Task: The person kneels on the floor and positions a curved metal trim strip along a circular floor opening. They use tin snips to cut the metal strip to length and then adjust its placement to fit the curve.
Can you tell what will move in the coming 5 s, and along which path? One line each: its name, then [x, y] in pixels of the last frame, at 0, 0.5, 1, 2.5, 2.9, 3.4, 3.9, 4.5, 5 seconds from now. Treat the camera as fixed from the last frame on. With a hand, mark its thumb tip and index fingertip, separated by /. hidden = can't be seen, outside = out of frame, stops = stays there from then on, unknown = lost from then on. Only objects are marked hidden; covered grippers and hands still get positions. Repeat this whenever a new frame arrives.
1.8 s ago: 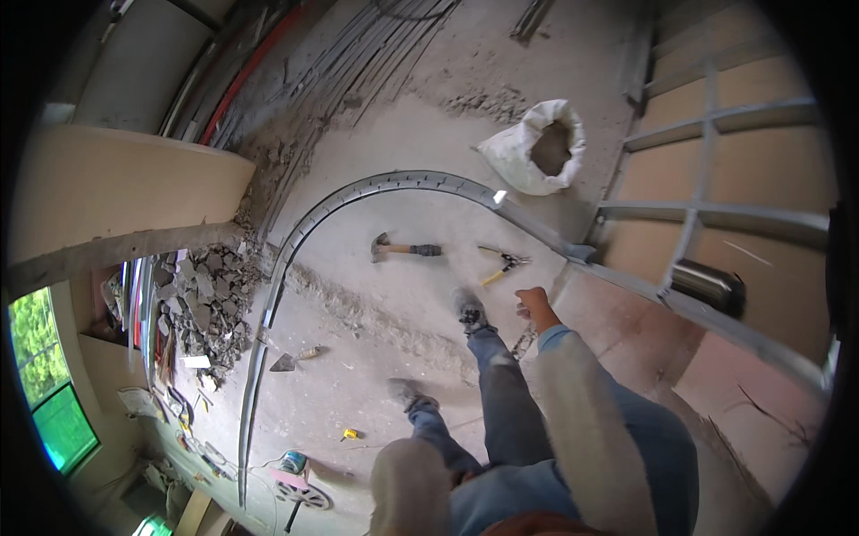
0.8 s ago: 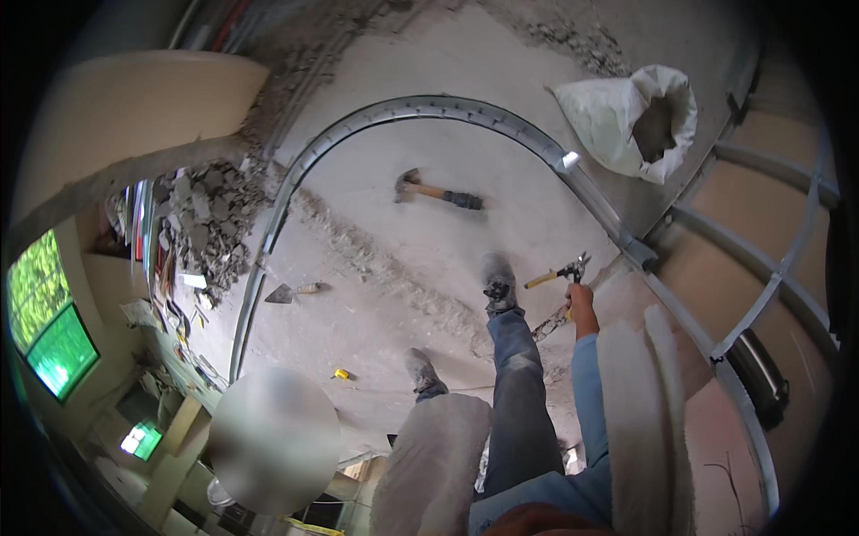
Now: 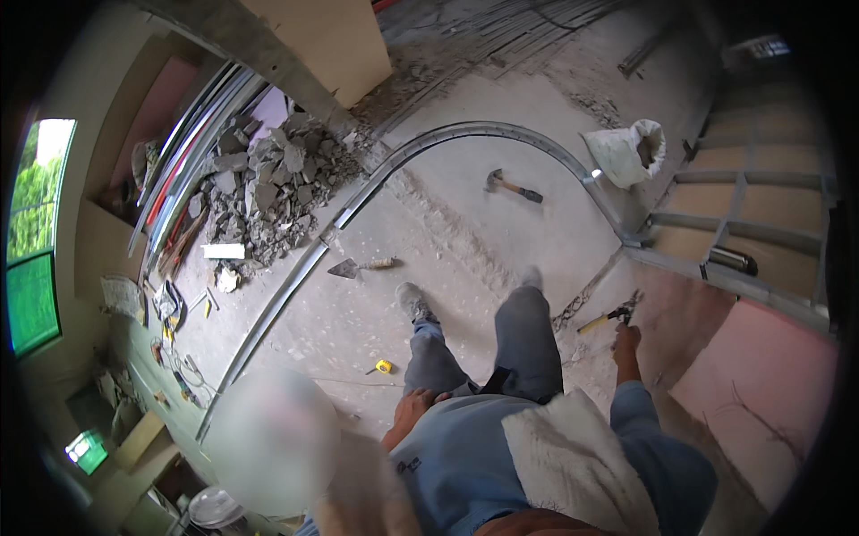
yellow-handled tin snips: [621, 312] [533, 295] [503, 235] [519, 218] [513, 216] [501, 211] stops
curved notched metal strip: [448, 131] [448, 131] [448, 131] [448, 131] [448, 131] [461, 137] [478, 141] [468, 145] [459, 147]
small gray concrete chunk: hidden hidden hidden [362, 182] [323, 147] hidden hidden hidden hidden
left hand: [442, 394]/[436, 399] [404, 397]/[404, 394] [357, 350]/[362, 350] [369, 187]/[358, 179] [332, 149]/[323, 146] [354, 197]/[351, 196] stops
right hand: [618, 326]/[621, 329] [535, 305]/[543, 304] [510, 241]/[514, 244] [522, 230]/[531, 218] [517, 231]/[527, 218] [516, 203]/[520, 199] [537, 150]/[545, 149] [533, 142]/[543, 144] [500, 135]/[516, 131]

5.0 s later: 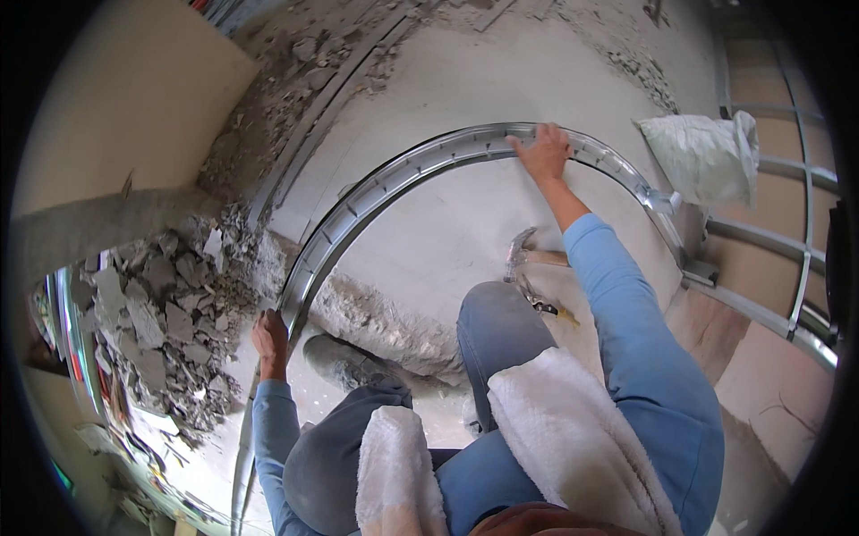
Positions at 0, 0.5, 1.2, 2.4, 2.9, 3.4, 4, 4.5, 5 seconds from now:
curved notched metal strip: [421, 161] [415, 165] [387, 183] [439, 156] [469, 145] [467, 147] [468, 149] [466, 152] [449, 156]
right hand: [508, 143]/[534, 129] [457, 137]/[471, 109] [357, 193]/[354, 158] [461, 168]/[455, 158] [513, 156]/[506, 149] [518, 159]/[510, 154] [583, 168]/[588, 159] [590, 187]/[587, 164] [539, 175]/[535, 154]

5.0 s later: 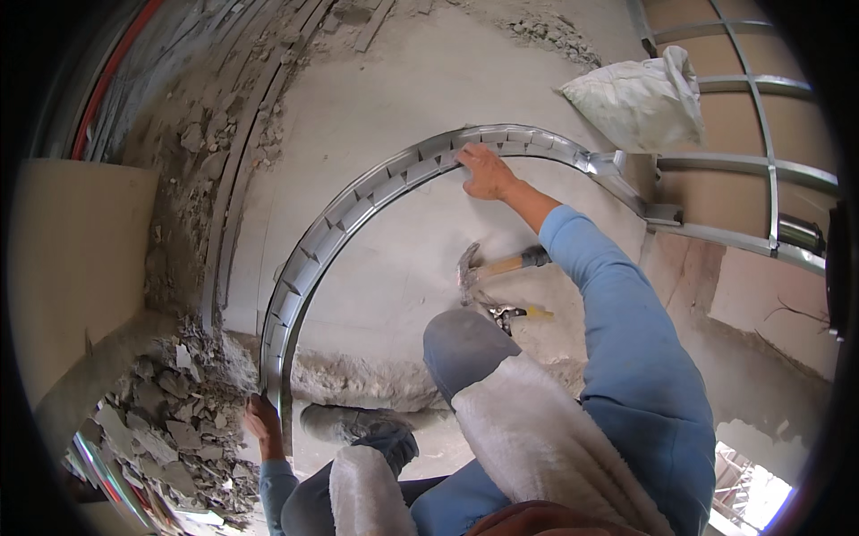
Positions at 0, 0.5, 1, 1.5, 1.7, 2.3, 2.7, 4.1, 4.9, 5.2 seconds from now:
curved notched metal strip: [370, 193] [356, 204] [345, 212] [346, 208] [346, 208] [344, 211] [335, 220] [317, 244] [307, 254] [303, 262]
left hand: [262, 395]/[259, 402] [264, 393]/[263, 398] [266, 387]/[264, 391] [264, 384]/[266, 387] [264, 383]/[267, 386] stops
right hand: [468, 181]/[459, 159] [458, 185]/[447, 161] [421, 205]/[410, 177] [388, 204]/[386, 180] [363, 204]/[374, 185] [348, 228]/[366, 192] [350, 224]/[355, 191] [341, 254]/[324, 253] [328, 278]/[307, 283] [333, 283]/[310, 283]

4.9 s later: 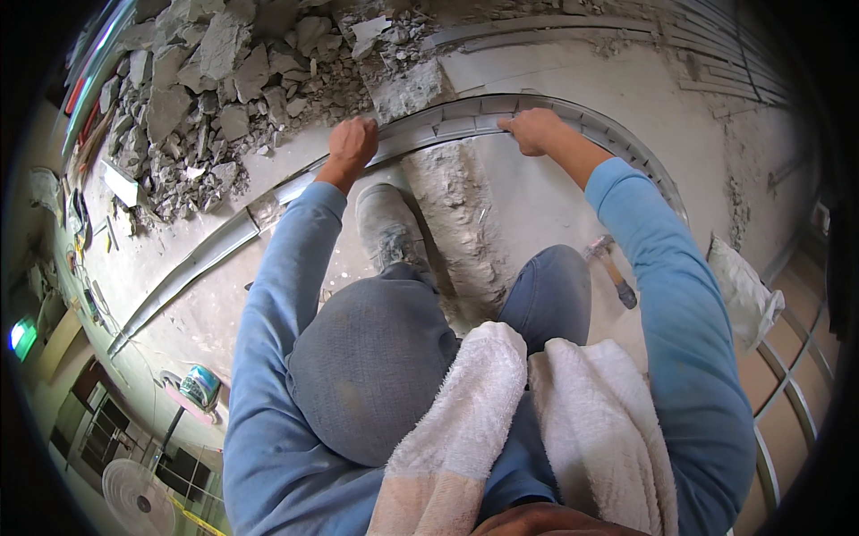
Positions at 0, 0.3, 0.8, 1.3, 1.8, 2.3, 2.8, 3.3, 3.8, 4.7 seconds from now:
curved notched metal strip: [540, 111] [531, 111] [522, 110] [520, 109] [520, 108] [512, 108] [500, 110] stops
left hand: [370, 132]/[367, 135] [370, 133]/[366, 136] [372, 128]/[370, 133] [369, 127]/[367, 130] [366, 130]/[365, 126] [368, 136]/[365, 136] [372, 134]/[373, 141] [383, 138]/[374, 143] [389, 164]/[370, 156] [377, 170]/[357, 170]
right hand: [528, 139]/[501, 123] [526, 145]/[504, 126] [510, 150]/[488, 124] [499, 145]/[474, 131] [499, 145]/[475, 132] [496, 148]/[475, 131] [499, 145]/[480, 132] stops

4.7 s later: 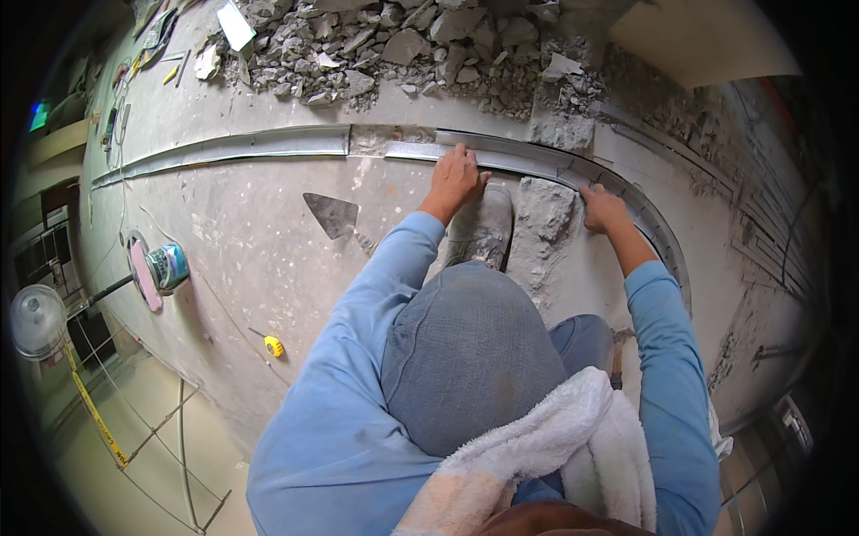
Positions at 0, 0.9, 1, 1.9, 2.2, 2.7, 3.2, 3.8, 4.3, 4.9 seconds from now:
curved notched metal strip: [608, 184] [605, 183] [605, 181] [603, 181] [604, 179] [604, 180] [618, 191] [640, 214] [633, 214] [616, 192]
left hand: [490, 173]/[470, 161] [432, 148]/[424, 142] [435, 149]/[424, 143] [435, 149]/[428, 139] [438, 149]/[428, 140] [436, 147]/[423, 140] [429, 149]/[415, 138] [406, 142]/[395, 126] [393, 143]/[390, 140] [424, 141]/[408, 134]
right hand: [593, 215]/[584, 191] [595, 215]/[585, 190] [594, 215]/[586, 190] [597, 220]/[591, 193] [598, 221]/[591, 194] [597, 221]/[590, 194] [592, 220]/[586, 194] [602, 220]/[597, 190] [566, 378]/[594, 370] [547, 389]/[569, 395]

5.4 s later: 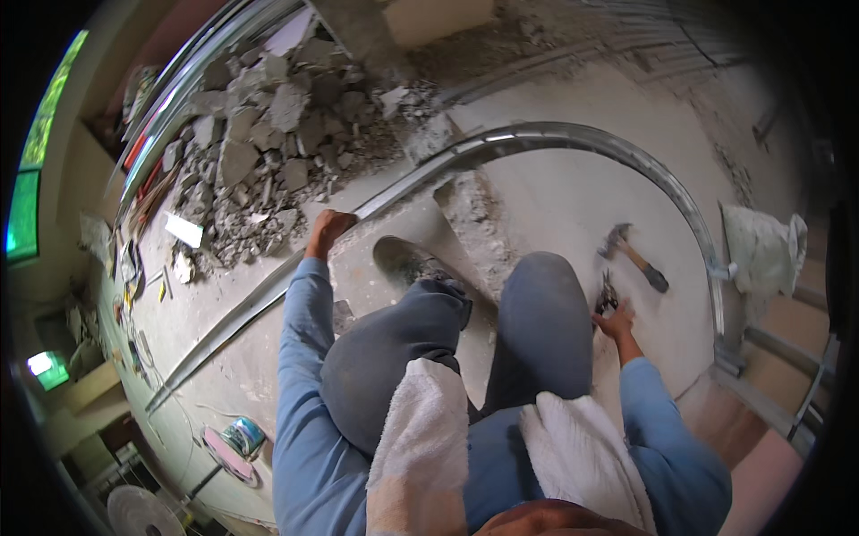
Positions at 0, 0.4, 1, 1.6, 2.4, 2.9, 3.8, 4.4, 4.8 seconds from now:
yellow-handled tin snips: [607, 295] [607, 295] [632, 300] [412, 272] [397, 270] [392, 269] [394, 273] stops
curved notched metal strip: [560, 134] [588, 136] [533, 135] [497, 142] [491, 143] stops
left hand: [357, 219]/[344, 225] [338, 218]/[328, 228] [358, 215]/[345, 221] [368, 225]/[355, 227] stops
right hand: [589, 318]/[628, 298] [575, 333]/[619, 312] [621, 315]/[625, 303] [411, 298]/[417, 291] [389, 286]/[396, 284] [384, 286]/[392, 286] [387, 289]/[395, 294] [388, 290]/[412, 279] [395, 286]/[411, 282]

